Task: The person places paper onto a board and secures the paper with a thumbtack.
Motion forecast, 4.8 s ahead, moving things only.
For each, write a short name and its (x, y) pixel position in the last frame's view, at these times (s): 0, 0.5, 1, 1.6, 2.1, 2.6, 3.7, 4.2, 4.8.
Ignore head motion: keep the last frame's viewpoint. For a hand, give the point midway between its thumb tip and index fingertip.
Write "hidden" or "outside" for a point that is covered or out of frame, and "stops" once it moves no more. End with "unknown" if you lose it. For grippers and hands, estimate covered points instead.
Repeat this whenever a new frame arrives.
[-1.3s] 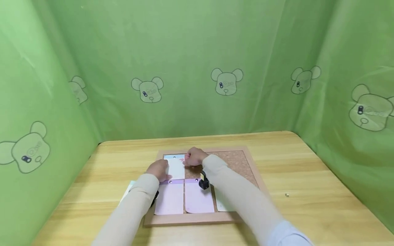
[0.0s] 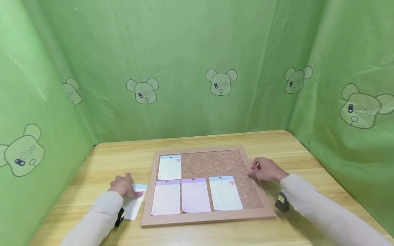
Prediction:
white note paper with blue top strip: (133, 202) (125, 203) (126, 198) (132, 177) (148, 170) (157, 167) (175, 167) (184, 165) (195, 164)
left hand: (147, 186) (140, 187) (136, 185) (137, 172) (152, 166) (161, 164) (180, 164) (189, 162) (198, 162)
right hand: (259, 170) (277, 178) (287, 189) (287, 183) (281, 181) (273, 178) (250, 165) (238, 164) (228, 165)

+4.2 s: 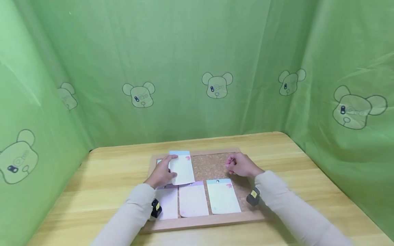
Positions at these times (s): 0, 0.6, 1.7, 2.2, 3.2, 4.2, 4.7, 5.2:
white note paper with blue top strip: (182, 167) (191, 168) (192, 169) stops
left hand: (186, 165) (195, 165) (196, 169) (199, 172) stops
right hand: (236, 166) (225, 167) (222, 172) (221, 172) (204, 162) (200, 159) stops

